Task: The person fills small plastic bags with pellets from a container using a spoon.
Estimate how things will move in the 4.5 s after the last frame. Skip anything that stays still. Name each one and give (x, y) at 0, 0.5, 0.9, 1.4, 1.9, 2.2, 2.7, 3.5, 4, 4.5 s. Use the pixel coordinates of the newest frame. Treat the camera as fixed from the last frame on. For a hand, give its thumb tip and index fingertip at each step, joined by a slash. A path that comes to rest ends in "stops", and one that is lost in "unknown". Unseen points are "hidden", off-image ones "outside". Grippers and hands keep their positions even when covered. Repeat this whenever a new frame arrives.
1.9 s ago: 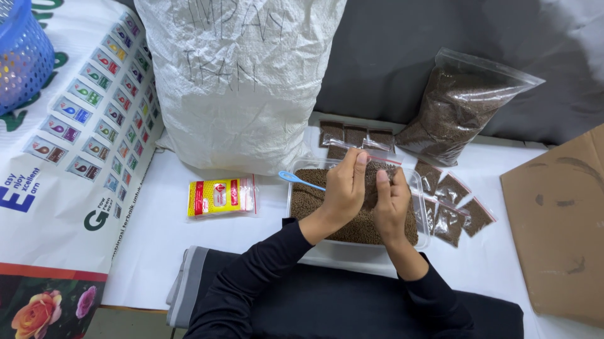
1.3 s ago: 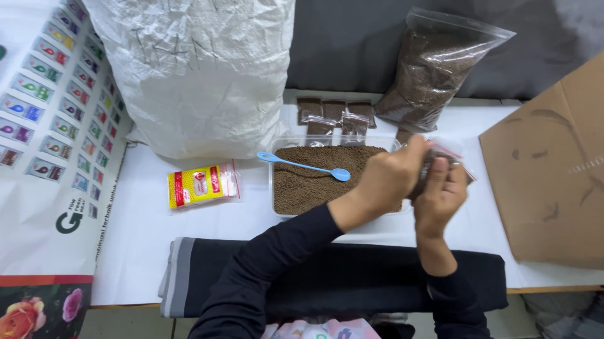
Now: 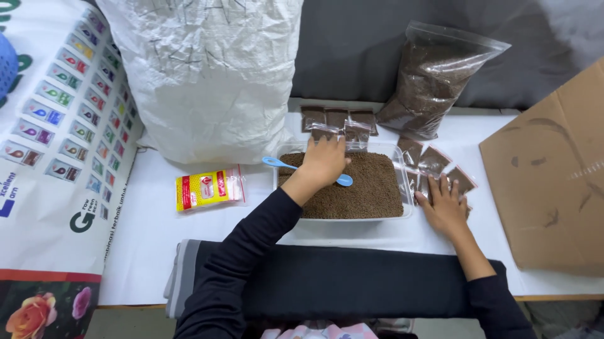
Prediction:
yellow pack of zip bags: (210, 188) (210, 188) (210, 188) (210, 188) (278, 160) (289, 156) (293, 167) (256, 163) (198, 204) (198, 204)
small clear zip bag: hidden hidden hidden hidden hidden hidden (322, 165) (310, 157) (321, 152) (340, 143)
left hand: (348, 159)/(341, 140) (326, 158)/(324, 145) (222, 195)/(218, 182) (212, 209)/(208, 177) (276, 185)/(275, 139) (285, 180)/(289, 135) (284, 189)/(294, 144) (262, 191)/(258, 145) (232, 198)/(226, 143) (330, 152)/(332, 146)
right hand: (416, 192)/(429, 176) (345, 165)/(346, 152) (292, 169)/(297, 162) (308, 151)/(314, 153) (315, 153)/(315, 154) (321, 156)/(322, 151) (322, 170)/(297, 172) (329, 153)/(313, 151) (341, 143)/(340, 129) (335, 151)/(335, 133)

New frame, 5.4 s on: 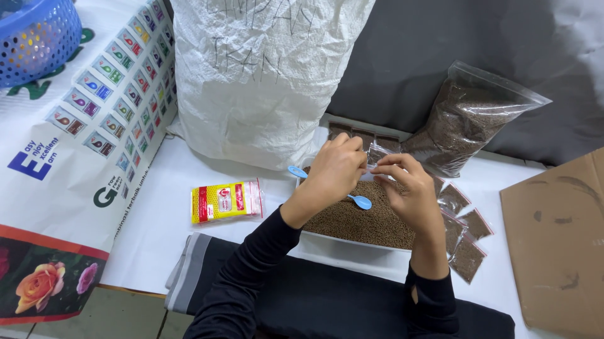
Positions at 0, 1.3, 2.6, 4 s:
blue plastic spoon: (352, 197) (352, 197) (352, 197) (383, 160)
small clear zip bag: (369, 171) (370, 178) (387, 157) (342, 150)
left hand: (362, 170)/(360, 170) (373, 170)/(369, 172) (363, 159)/(369, 132) (343, 162)/(351, 129)
right hand: (374, 176)/(371, 171) (365, 199)/(364, 203) (421, 176)/(422, 179) (380, 175)/(380, 172)

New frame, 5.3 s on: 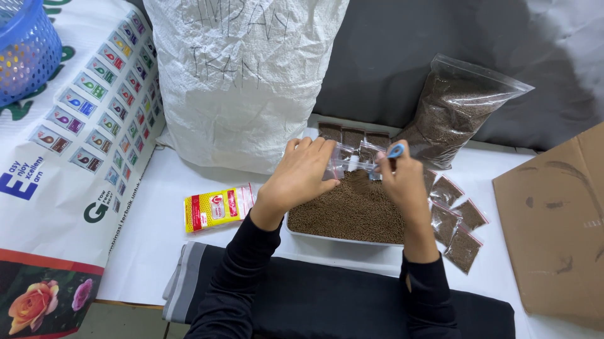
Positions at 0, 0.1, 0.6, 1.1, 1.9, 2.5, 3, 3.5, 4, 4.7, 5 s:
blue plastic spoon: (385, 161) (374, 162) (344, 183) (394, 176) (386, 188) (362, 182) (338, 198) (389, 187) (379, 194) (396, 183) (399, 181)
small clear zip bag: (334, 163) (333, 163) (318, 166) (321, 168) (323, 168) (320, 166) (318, 168) (319, 169) (327, 171) (337, 180) (340, 184)
left hand: (333, 183)/(332, 146) (331, 183)/(330, 148) (318, 180)/(314, 152) (321, 183)/(317, 156) (322, 181)/(317, 156) (321, 182)/(313, 159) (321, 180)/(311, 160) (319, 182)/(312, 160) (324, 181)/(319, 158) (330, 194)/(337, 168) (333, 198)/(341, 169)
right hand: (379, 155)/(383, 157) (365, 157)/(370, 159) (335, 183)/(333, 184) (391, 176)/(387, 177) (378, 176)/(380, 171) (360, 176)/(366, 169) (338, 193)/(338, 192) (398, 185)/(400, 181) (391, 188)/(390, 188) (412, 182)/(412, 179) (415, 182)/(416, 178)

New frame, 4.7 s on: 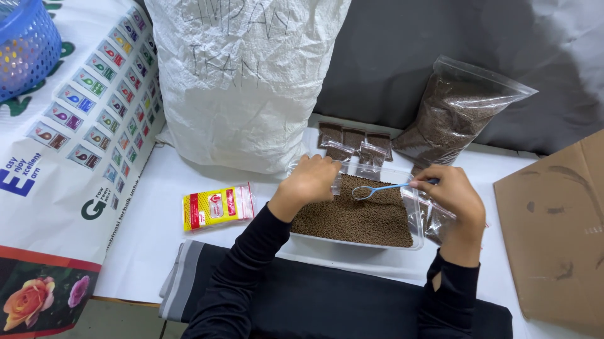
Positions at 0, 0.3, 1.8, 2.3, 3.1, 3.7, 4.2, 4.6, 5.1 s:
blue plastic spoon: (395, 186) (399, 184) (411, 160) (403, 165) (384, 169) (379, 184) (387, 179) (384, 178) (379, 179)
small clear zip bag: (336, 182) (339, 185) (337, 143) (340, 142) (334, 171) (348, 185) (351, 190) stops
left hand: (329, 196)/(336, 169) (332, 199)/(341, 170) (351, 143)/(350, 120) (348, 125)/(337, 99) (353, 183)/(340, 158) (354, 197)/(354, 172) (362, 207)/(356, 180) (364, 206)/(360, 179) (366, 210)/(360, 175)
right hand: (412, 185)/(412, 182) (415, 185)/(416, 181) (437, 170)/(432, 167) (430, 172)/(423, 169) (406, 174)/(404, 173) (359, 184)/(354, 180) (363, 181)/(362, 184) (365, 181)/(369, 175) (390, 180)/(391, 180)

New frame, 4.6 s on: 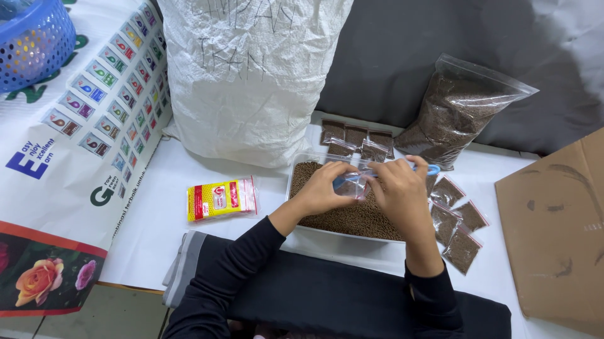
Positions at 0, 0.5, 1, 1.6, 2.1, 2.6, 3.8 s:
blue plastic spoon: (383, 173) (378, 174) (407, 172) (380, 183) (397, 180) (396, 177) (382, 171)
small clear zip bag: (350, 185) (354, 184) (346, 173) (348, 175) (345, 178) (346, 181) (349, 177)
left hand: (363, 201)/(360, 174) (365, 203)/(360, 170) (359, 191)/(347, 163) (362, 196)/(352, 160) (350, 195)/(347, 161) (351, 190)/(346, 165) (362, 196)/(358, 164)
right hand: (365, 176)/(368, 170) (389, 176)/(391, 175) (431, 177)/(434, 171) (384, 183)/(384, 183) (415, 179)/(414, 177) (410, 177)/(409, 174) (398, 170)/(402, 171)

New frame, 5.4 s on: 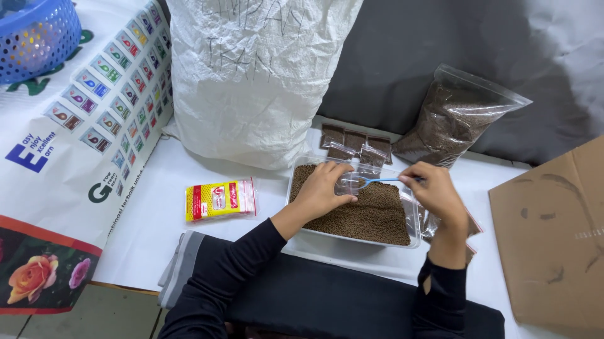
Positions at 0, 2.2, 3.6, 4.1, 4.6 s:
blue plastic spoon: (387, 180) (372, 170) (401, 182) (381, 181) (388, 174)
small clear zip bag: (348, 184) (342, 174) (336, 167) (339, 172) (341, 176)
left hand: (353, 200)/(352, 170) (351, 179)/(351, 170) (345, 178)/(336, 158) (337, 183)/(336, 160) (331, 188)/(336, 165)

